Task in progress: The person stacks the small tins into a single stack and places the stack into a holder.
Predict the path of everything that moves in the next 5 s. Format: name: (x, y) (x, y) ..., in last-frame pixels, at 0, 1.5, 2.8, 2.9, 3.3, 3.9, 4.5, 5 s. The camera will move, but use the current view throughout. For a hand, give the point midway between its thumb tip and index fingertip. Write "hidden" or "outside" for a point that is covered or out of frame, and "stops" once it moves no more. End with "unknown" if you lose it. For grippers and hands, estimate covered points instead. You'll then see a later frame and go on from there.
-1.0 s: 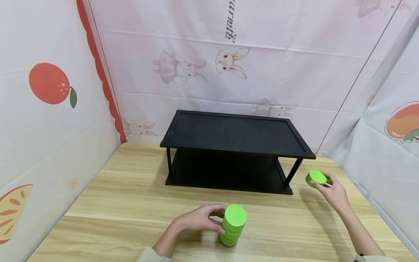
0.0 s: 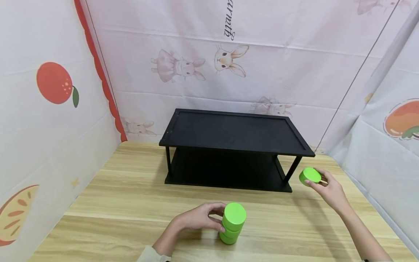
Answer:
small round green tin: (310, 177) (299, 182) (281, 186) (280, 186) (276, 188) (272, 191) (268, 192) (264, 193)
right hand: (308, 173) (295, 180) (276, 184) (275, 184) (272, 186) (268, 189) (263, 191) (259, 192)

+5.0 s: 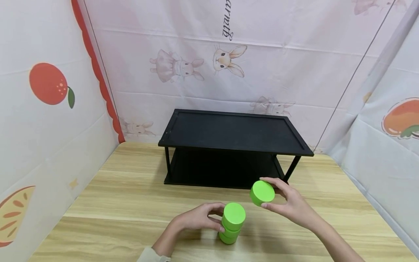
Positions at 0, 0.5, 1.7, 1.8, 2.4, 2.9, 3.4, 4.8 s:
small round green tin: (263, 193) (256, 195) (239, 205) stops
right hand: (258, 192) (252, 193) (234, 204) (233, 205) (232, 205) (231, 207) (231, 206) (231, 211)

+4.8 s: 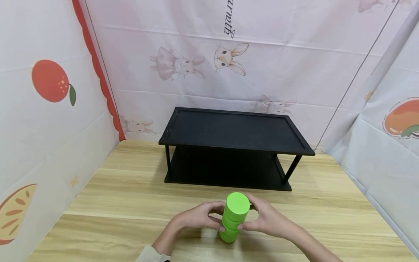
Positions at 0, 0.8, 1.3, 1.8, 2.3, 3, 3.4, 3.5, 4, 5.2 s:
small round green tin: (238, 205) (238, 205) (237, 206) (239, 205) (239, 199) (240, 194) (240, 192) (239, 192) (238, 188) (235, 184)
stack of green tins: (231, 225) (231, 225) (231, 227) (232, 225) (233, 220) (233, 216) (234, 216) (233, 215) (233, 212) (230, 208)
right hand: (232, 210) (229, 228) (226, 231) (227, 229) (228, 225) (228, 221) (229, 220) (229, 219) (229, 216) (226, 213)

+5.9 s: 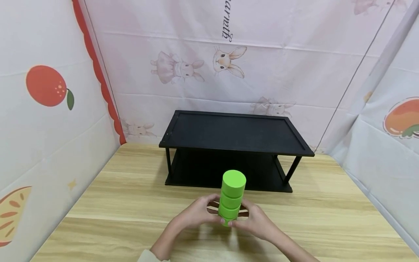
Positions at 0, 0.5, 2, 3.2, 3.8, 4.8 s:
small round green tin: (234, 183) (234, 180) (235, 173) (237, 162) (238, 157) (238, 147)
stack of green tins: (229, 207) (230, 205) (231, 197) (232, 187) (233, 183) (233, 174)
left hand: (222, 210) (223, 207) (224, 201) (226, 191) (226, 187) (226, 179)
right hand: (226, 213) (226, 210) (228, 203) (230, 194) (230, 190) (231, 182)

